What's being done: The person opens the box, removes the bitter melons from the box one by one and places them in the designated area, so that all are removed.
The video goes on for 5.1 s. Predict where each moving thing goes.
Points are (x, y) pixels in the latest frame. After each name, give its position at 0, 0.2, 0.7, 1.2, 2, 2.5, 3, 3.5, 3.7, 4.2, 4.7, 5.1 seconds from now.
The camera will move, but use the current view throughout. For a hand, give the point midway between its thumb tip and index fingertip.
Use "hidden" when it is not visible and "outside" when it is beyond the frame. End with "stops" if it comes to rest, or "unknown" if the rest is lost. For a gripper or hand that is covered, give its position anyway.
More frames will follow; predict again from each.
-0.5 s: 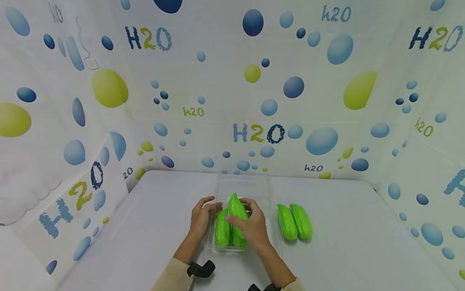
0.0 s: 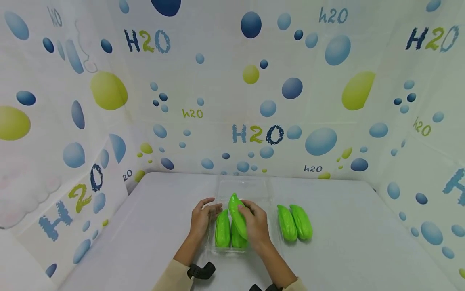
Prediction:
green bitter melon: (238, 215) (240, 214) (244, 211) (250, 208) (265, 203) (285, 199) (296, 198) (307, 199) (312, 200) (317, 201) (317, 207) (317, 212)
right hand: (234, 203) (238, 204) (239, 201) (247, 199) (259, 194) (280, 189) (289, 189) (302, 191) (310, 192) (315, 193) (314, 200) (312, 205)

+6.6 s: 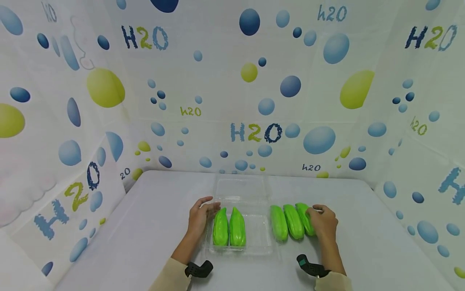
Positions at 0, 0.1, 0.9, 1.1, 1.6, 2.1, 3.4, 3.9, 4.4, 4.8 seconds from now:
right hand: (307, 209) (306, 209) (303, 200) (295, 197) (281, 195) (266, 196) (232, 211) (230, 219) (227, 224) (225, 228)

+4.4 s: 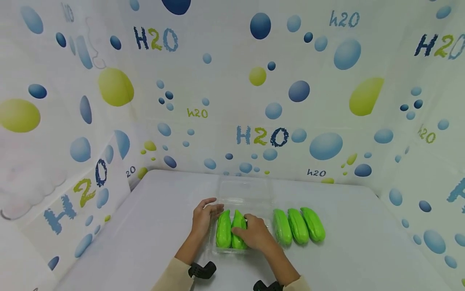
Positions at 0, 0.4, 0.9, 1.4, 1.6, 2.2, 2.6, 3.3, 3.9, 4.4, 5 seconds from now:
green bitter melon: (239, 230) (237, 231) (241, 229) (246, 224) (248, 221) (256, 215) (263, 210) (282, 205) (306, 201) (320, 204) (325, 210)
right hand: (231, 225) (229, 229) (234, 225) (239, 216) (241, 212) (249, 207) (256, 202) (275, 197) (300, 193) (315, 197) (320, 204)

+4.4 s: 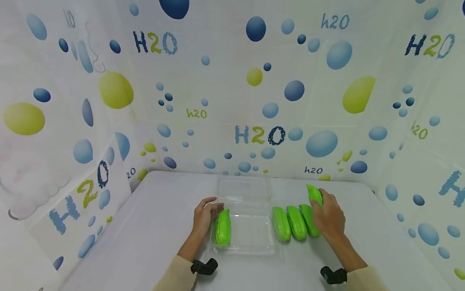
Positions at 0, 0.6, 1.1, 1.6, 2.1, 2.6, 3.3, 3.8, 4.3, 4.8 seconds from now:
green bitter melon: (317, 200) (322, 206) (321, 214) (321, 217) (321, 218) (325, 220) stops
right hand: (312, 194) (318, 201) (318, 206) (319, 206) (317, 204) (297, 196) (263, 197) (245, 205) (230, 215) (223, 222)

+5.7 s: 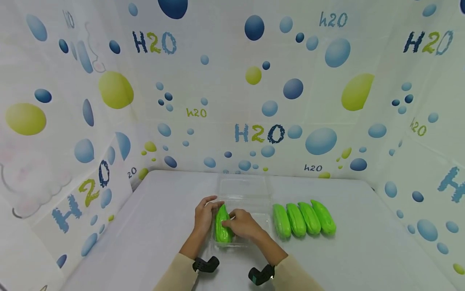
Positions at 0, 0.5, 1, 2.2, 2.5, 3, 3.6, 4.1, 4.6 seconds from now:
green bitter melon: (223, 224) (223, 224) (224, 223) (232, 211) (237, 206) (246, 202) (259, 199) (275, 196) (286, 195)
right hand: (220, 220) (216, 225) (218, 222) (223, 205) (228, 198) (234, 194) (248, 190) (267, 186) (279, 186)

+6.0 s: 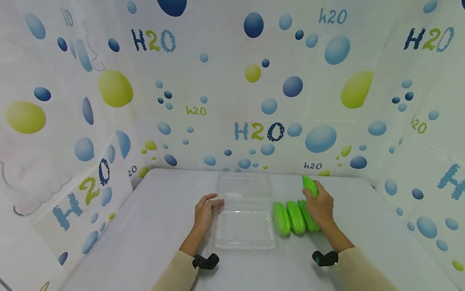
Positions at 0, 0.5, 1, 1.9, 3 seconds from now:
green bitter melon: (312, 192) (322, 194) (332, 198) (336, 212) (335, 213)
right hand: (303, 184) (313, 185) (325, 188) (330, 200) (333, 204)

